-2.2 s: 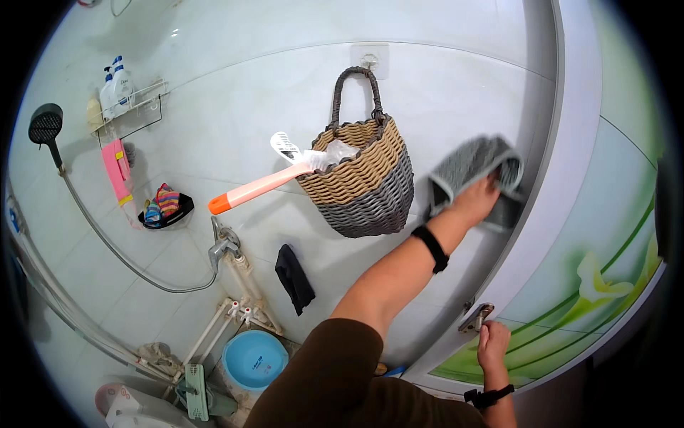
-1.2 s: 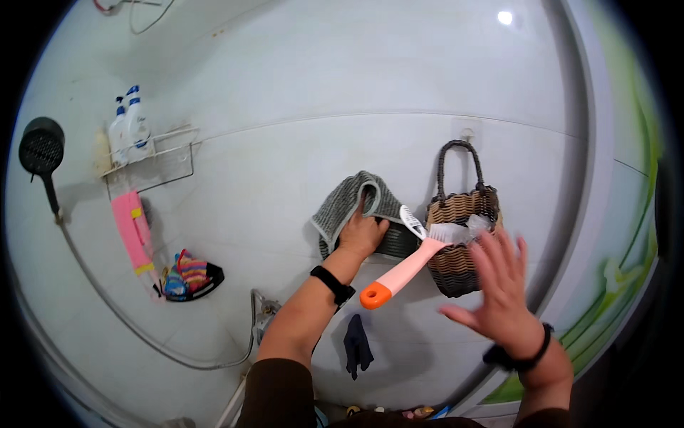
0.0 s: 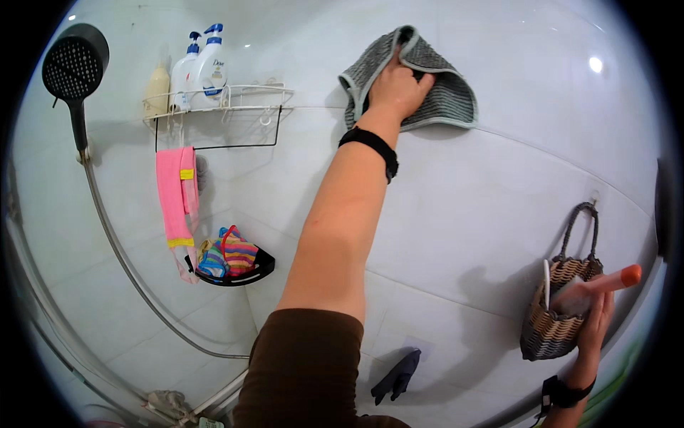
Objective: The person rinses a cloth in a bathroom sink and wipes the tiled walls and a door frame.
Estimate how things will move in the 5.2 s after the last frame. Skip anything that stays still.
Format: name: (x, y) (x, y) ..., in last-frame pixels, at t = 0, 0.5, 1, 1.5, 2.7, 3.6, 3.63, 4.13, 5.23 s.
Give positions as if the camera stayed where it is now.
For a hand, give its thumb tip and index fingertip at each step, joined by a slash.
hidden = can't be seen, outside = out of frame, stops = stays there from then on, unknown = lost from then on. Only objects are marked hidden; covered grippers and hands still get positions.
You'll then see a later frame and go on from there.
gray striped cloth: (410, 83) (323, 187) (259, 178) (352, 255) (419, 84) (455, 344) (453, 351) (483, 366) (614, 255)
woven basket with brushes: (560, 308) (567, 309) (578, 320) (580, 311) (558, 310) (556, 314) (554, 308) stops
left hand: (434, 74)/(410, 63) (332, 177)/(321, 163) (252, 153)/(240, 150) (365, 254)/(359, 235) (448, 80)/(413, 61) (468, 357)/(489, 347) (468, 361)/(488, 353) (486, 381)/(506, 367) (490, 357)/(509, 348)
right hand: (602, 289)/(594, 281) (614, 288)/(607, 277) (620, 290)/(612, 279) (623, 299)/(623, 283) (596, 289)/(590, 283) (599, 285)/(592, 280) (599, 284)/(592, 278) (542, 371)/(543, 369) (606, 260)/(611, 245)

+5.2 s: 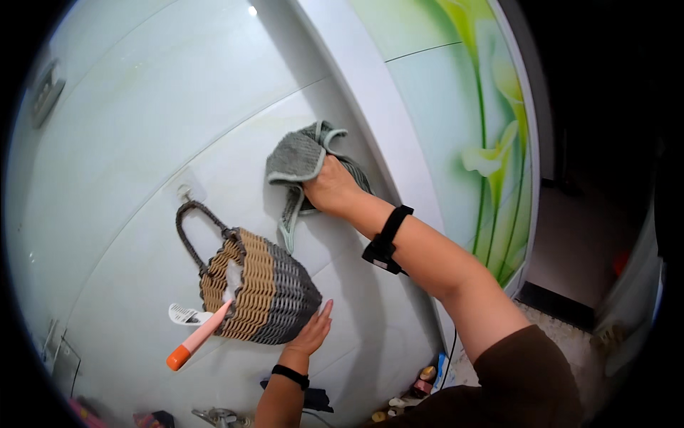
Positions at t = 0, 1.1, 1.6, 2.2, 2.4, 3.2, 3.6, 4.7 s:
gray striped cloth: (307, 163) (632, 192) (601, 193) (577, 194) (491, 188) (336, 24) (399, 13) (203, 6)
glass-panel door with flower print: (454, 150) (589, 172) (588, 144) (584, 193) stops
left hand: (329, 321)/(331, 303) (327, 316)/(328, 298) (308, 323)/(307, 303) (343, 316)/(336, 298) (345, 308)/(335, 292) (312, 360)/(291, 352) (318, 349)/(296, 340) (345, 340)/(330, 324)
right hand: (303, 176)/(293, 161) (620, 205)/(625, 185) unknown

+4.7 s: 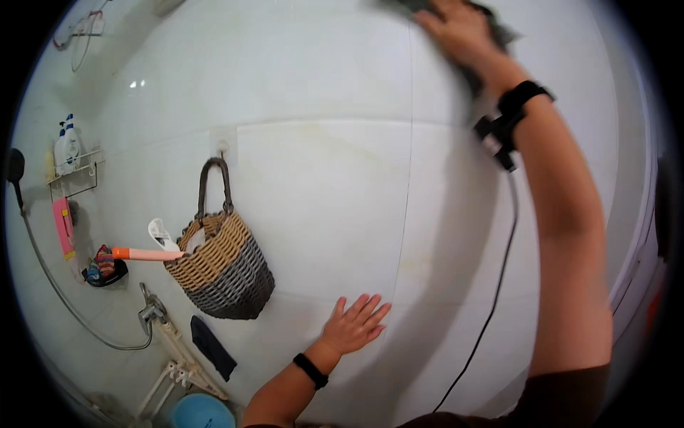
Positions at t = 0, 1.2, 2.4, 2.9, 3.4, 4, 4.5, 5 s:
gray striped cloth: (470, 27) (543, 204) (510, 369) (488, 341) (411, 356) (413, 399) (498, 337) (418, 395)
left hand: (384, 322)/(390, 301) (362, 314)/(362, 289) (365, 315)/(359, 289) (393, 313)/(391, 285) (380, 311)/(375, 282) (363, 367)/(360, 353) stops
right hand: (431, 11)/outside (530, 211)/(545, 188) (520, 352)/(518, 358) (454, 339)/(460, 340) (400, 362)/(399, 347) (413, 400)/(410, 399) (488, 339)/(497, 327) (413, 396)/(411, 386)

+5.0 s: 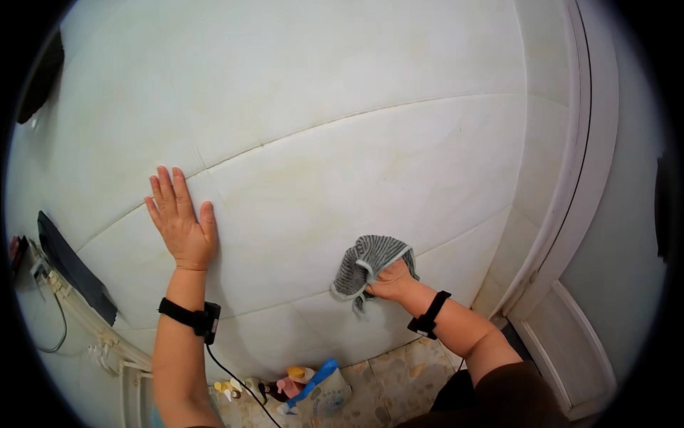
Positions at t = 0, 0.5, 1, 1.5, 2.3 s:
gray striped cloth: (370, 264) (440, 56) (241, 183) (514, 143) (424, 252)
left hand: (204, 198)/(176, 165) (219, 236)/(191, 211) (223, 239)/(194, 218) (217, 242)/(189, 220) (210, 245)/(184, 222)
right hand: (361, 268)/(350, 252) (413, 53)/(420, 38) (232, 207)/(221, 183) (501, 116)/(512, 113) (412, 256)/(416, 237)

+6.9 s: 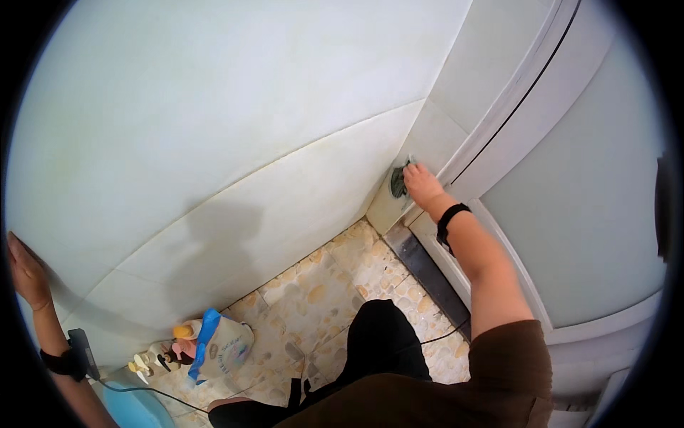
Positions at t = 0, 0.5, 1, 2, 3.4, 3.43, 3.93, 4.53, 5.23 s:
gray striped cloth: (401, 180) (417, 111) (427, 73) (382, 178) outside (208, 86) (240, 234) (36, 178) (45, 208)
right hand: (413, 181)/(410, 170) (431, 124)/(429, 118) (418, 89)/(425, 76) (368, 177)/(362, 177) (226, 67)/(222, 30) (218, 107)/(211, 76) (269, 232)/(247, 230) (55, 177)/(28, 171) unknown

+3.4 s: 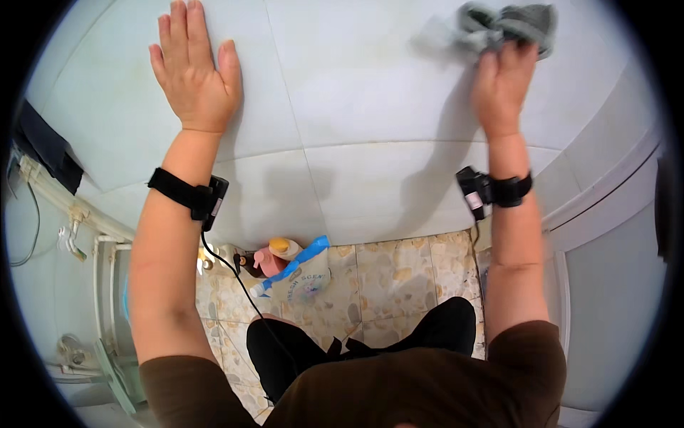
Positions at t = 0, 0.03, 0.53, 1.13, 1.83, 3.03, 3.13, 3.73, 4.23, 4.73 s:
gray striped cloth: (504, 30) (449, 74) (390, 191) (291, 38) (272, 68) (131, 85) (149, 94) (174, 180) (170, 162) (344, 186)
left hand: (231, 36)/outside (230, 37)/outside (215, 40)/(185, 2) (253, 54)/(201, 19) (296, 93)/(261, 58) (154, 102)/(117, 96) (172, 111)/(135, 96) (190, 172)/(170, 178) (200, 159)/(169, 159) (332, 190)/(356, 176)
right hand: (473, 73)/(479, 49) (450, 92)/(454, 69) (413, 200)/(398, 191) (317, 52)/(290, 26) (299, 4)/outside (309, 6)/outside (306, 7)/outside (302, 15)/outside (296, 16)/outside (279, 24)/outside

